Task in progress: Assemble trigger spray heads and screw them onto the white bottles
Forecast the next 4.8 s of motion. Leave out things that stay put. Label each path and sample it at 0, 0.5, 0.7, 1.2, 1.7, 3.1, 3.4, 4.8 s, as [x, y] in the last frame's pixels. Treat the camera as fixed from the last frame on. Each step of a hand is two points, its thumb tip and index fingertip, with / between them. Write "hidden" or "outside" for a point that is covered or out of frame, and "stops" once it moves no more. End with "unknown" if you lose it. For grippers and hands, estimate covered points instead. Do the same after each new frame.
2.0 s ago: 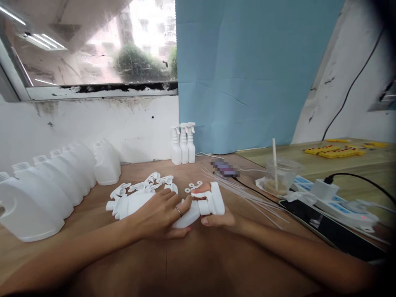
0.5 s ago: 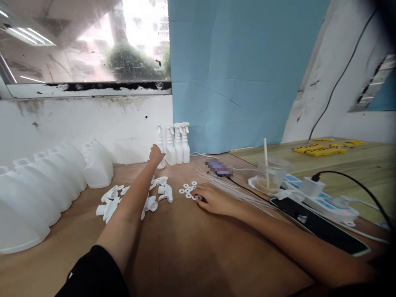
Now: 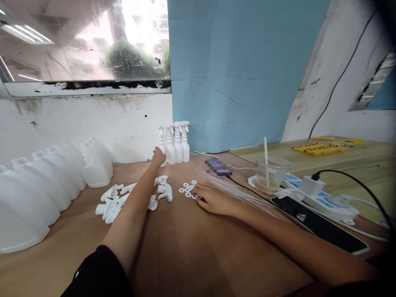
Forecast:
white trigger spray head: [166, 191] [166, 191] [169, 193] [185, 216] [183, 212] stops
left hand: [166, 154]/[161, 151] [166, 178]/[163, 176] [170, 195]/[164, 190] [183, 219]/[178, 212] [183, 219]/[181, 207] [183, 219]/[184, 212] [182, 220]/[185, 212] [183, 220]/[186, 206]
right hand: [197, 199]/[192, 198] [197, 199]/[196, 201] [197, 199]/[196, 201] [196, 199]/[197, 201] [193, 191]/[192, 190] [188, 216]/[187, 211] [187, 216]/[186, 210] unknown

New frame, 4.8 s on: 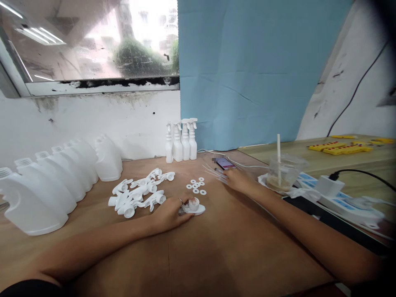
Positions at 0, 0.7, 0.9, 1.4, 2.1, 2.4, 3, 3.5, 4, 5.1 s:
thin translucent dip tube: hidden [211, 156] [219, 159] [222, 160] [207, 159] [208, 159] [206, 158] [205, 157] [204, 159] [204, 161]
left hand: [191, 214]/[194, 201] [192, 215]/[196, 199] [192, 215]/[197, 199] [191, 215]/[197, 198] [192, 215]/[196, 200] [192, 215]/[198, 198] [192, 214]/[197, 197] [192, 213]/[197, 197] [192, 213]/[197, 196] [192, 212]/[193, 193]

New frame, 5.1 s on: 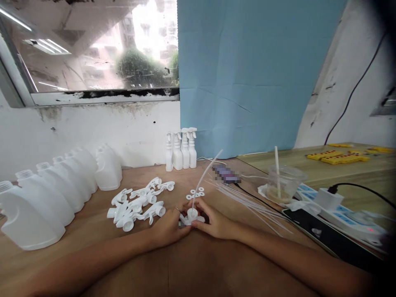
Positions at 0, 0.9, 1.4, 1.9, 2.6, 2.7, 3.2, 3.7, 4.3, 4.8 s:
white trigger spray head: [192, 218] [223, 180] [221, 178] [216, 178] [236, 165] [236, 165] [215, 183] [216, 187] stops
white plastic bottle: [108, 171] [108, 171] [109, 173] [138, 173] [138, 176] [139, 176] [163, 184] [166, 198] [166, 199] [167, 202]
thin translucent dip tube: [204, 173] [199, 171] [201, 165] [200, 165] [203, 161] [202, 161] [199, 182] hidden hidden hidden
left hand: [192, 226]/[193, 206] [117, 137]/[103, 128] [117, 162]/[104, 160] [147, 172]/[147, 156] [149, 177]/[157, 157] [150, 178]/[157, 159] [176, 197]/[192, 176] [188, 212]/[197, 190] [189, 215]/[196, 193] [189, 217]/[198, 193]
right hand: [193, 225]/[191, 209] [221, 176]/[222, 171] [224, 177]/[223, 164] [222, 193]/[212, 167] [238, 164]/[231, 168] [238, 164]/[231, 168] [216, 183]/[210, 180] [208, 193]/[209, 185] stops

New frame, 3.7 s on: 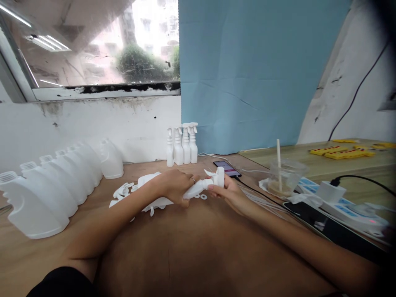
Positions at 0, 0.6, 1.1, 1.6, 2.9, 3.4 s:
white trigger spray head: [217, 179] [217, 181] [217, 182] [216, 182] [216, 184] [222, 185]
white plastic bottle: [167, 189] [167, 190] [168, 193] [167, 193] [168, 196] [173, 202]
left hand: [189, 203]/[197, 183] [190, 206]/[196, 185] [190, 208]/[199, 186] [191, 209]/[201, 185] [192, 210]/[204, 186] [195, 214]/[207, 190]
right hand: [209, 185]/[209, 177] [208, 187]/[212, 177] [208, 187]/[211, 177] [209, 188]/[211, 177] [210, 184]/[211, 176] [212, 192]/[205, 176]

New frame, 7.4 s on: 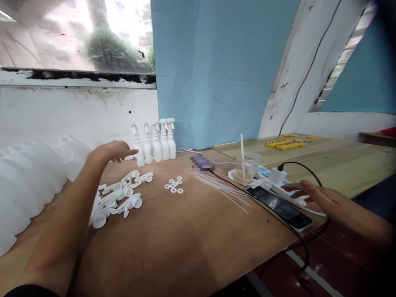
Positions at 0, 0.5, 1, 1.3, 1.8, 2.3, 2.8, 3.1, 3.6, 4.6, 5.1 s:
white trigger spray head: [132, 203] [132, 203] [132, 203] [132, 202] [169, 208] [169, 198] [170, 201] [170, 202] [172, 200] stops
left hand: [136, 154]/[127, 156] [92, 154]/[76, 148] [115, 173]/[114, 164] [125, 210]/[139, 197] [165, 215]/[171, 210] [170, 195]/[172, 189] [173, 202]/[171, 196] [174, 210]/[173, 201] [173, 207]/[171, 201] [173, 207]/[169, 203] [173, 207]/[170, 200]
right hand: [297, 181]/[282, 190] [247, 175]/[239, 188] [175, 194]/[171, 194] [179, 193]/[174, 192] [181, 193]/[180, 192] [176, 188]/[172, 190] [176, 196]/[171, 199] [174, 203]/[173, 202] [240, 140]/[253, 131] [244, 149]/[241, 150] [243, 149]/[240, 146]

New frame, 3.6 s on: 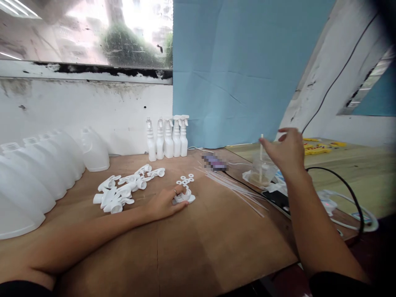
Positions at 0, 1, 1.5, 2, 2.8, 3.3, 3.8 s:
white drinking straw: [261, 157] [264, 154] [264, 155] [266, 156] [264, 153] [266, 157] [264, 148]
right hand: [261, 140]/[277, 131] [264, 149]/[260, 150] [263, 150]/[259, 146] [263, 150]/[259, 151] [264, 150]/[260, 146] unknown

